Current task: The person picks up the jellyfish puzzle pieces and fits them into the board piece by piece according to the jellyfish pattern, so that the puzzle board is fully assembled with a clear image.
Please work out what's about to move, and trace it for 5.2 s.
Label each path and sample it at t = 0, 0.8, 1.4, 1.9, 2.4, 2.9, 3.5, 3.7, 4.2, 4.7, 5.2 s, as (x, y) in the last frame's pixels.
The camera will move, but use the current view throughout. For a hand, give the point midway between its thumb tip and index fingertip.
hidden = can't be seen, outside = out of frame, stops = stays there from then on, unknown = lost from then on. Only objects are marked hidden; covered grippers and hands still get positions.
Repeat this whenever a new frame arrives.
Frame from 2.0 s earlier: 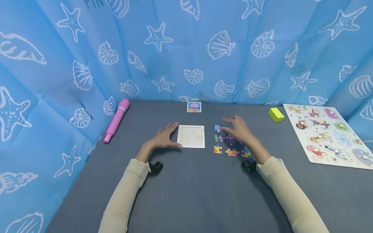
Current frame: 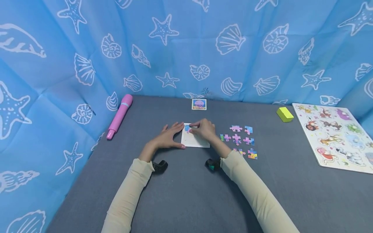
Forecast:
pink jellyfish-head edge puzzle piece: (236, 129) (236, 129) (236, 129) (236, 129) (212, 121) (196, 128) stops
right hand: (193, 128) (237, 124) (242, 129) (242, 128) (218, 122) (202, 128) (199, 128) (198, 128) (218, 119) (255, 128) (255, 130)

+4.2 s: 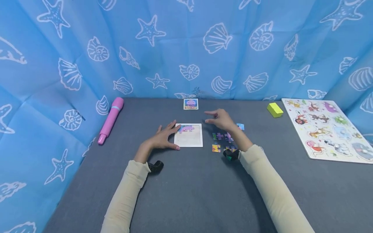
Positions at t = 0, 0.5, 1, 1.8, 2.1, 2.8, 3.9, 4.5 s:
light blue corner puzzle piece: (241, 127) (241, 127) (240, 126) (213, 118) (199, 127) (197, 128) stops
right hand: (209, 118) (247, 125) (247, 126) (220, 119) (205, 125) (200, 128) (218, 126) (223, 135)

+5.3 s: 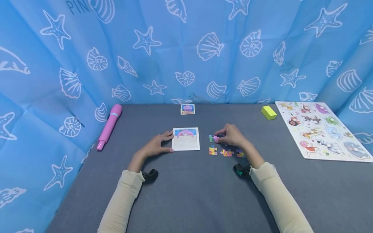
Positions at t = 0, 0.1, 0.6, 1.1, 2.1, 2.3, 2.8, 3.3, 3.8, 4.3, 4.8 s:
green and pink edge puzzle piece: (214, 138) (211, 136) (188, 135) (179, 138) stops
pink jellyfish-face puzzle piece: (225, 140) (225, 140) (225, 140) (225, 140) (225, 140) (225, 140) (225, 140) (225, 140) (224, 139) (224, 135) (195, 132)
right hand: (218, 137) (216, 136) (193, 134) (184, 138) (184, 138) (186, 136) (216, 129) (232, 139) (232, 140) (229, 136) (202, 132)

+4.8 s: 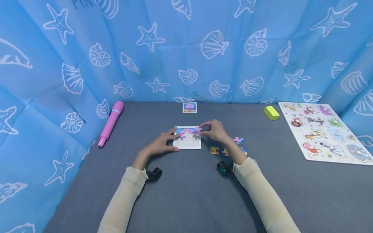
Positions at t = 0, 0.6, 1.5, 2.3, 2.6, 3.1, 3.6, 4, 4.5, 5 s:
pink jellyfish-face puzzle piece: (197, 131) (187, 136) stops
pink and blue edge puzzle piece: (238, 140) (238, 140) (238, 140) (238, 140) (238, 140) (239, 141) (239, 140) (221, 132) (197, 135) (194, 136)
right hand: (204, 131) (193, 136) (189, 137) (216, 129) (238, 134) (246, 141) (245, 140) (229, 134) (204, 136) (198, 137)

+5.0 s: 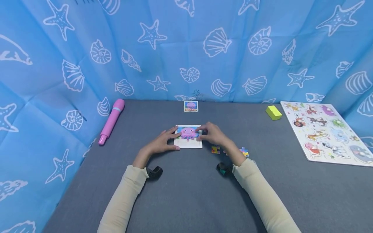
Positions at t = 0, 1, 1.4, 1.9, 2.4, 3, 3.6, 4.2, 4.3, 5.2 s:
yellow-orange corner puzzle piece: (216, 150) (216, 150) (216, 150) (216, 149) (215, 147) (209, 139) (185, 141) (180, 142) stops
right hand: (199, 136) (199, 135) (210, 136) (221, 149) (221, 148) (215, 142) (192, 142) (185, 141) (185, 141) (210, 133)

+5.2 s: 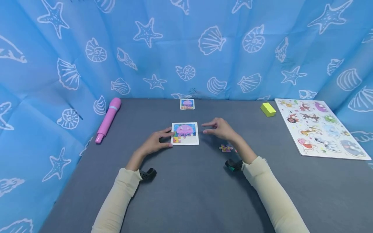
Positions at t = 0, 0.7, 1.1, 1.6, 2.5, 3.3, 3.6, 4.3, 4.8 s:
orange and pink edge puzzle piece: (226, 148) (226, 148) (226, 149) (224, 146) (186, 137) stops
right hand: (206, 130) (233, 145) (232, 147) (231, 147) (195, 137) (187, 139) (189, 137) (225, 132) (246, 147)

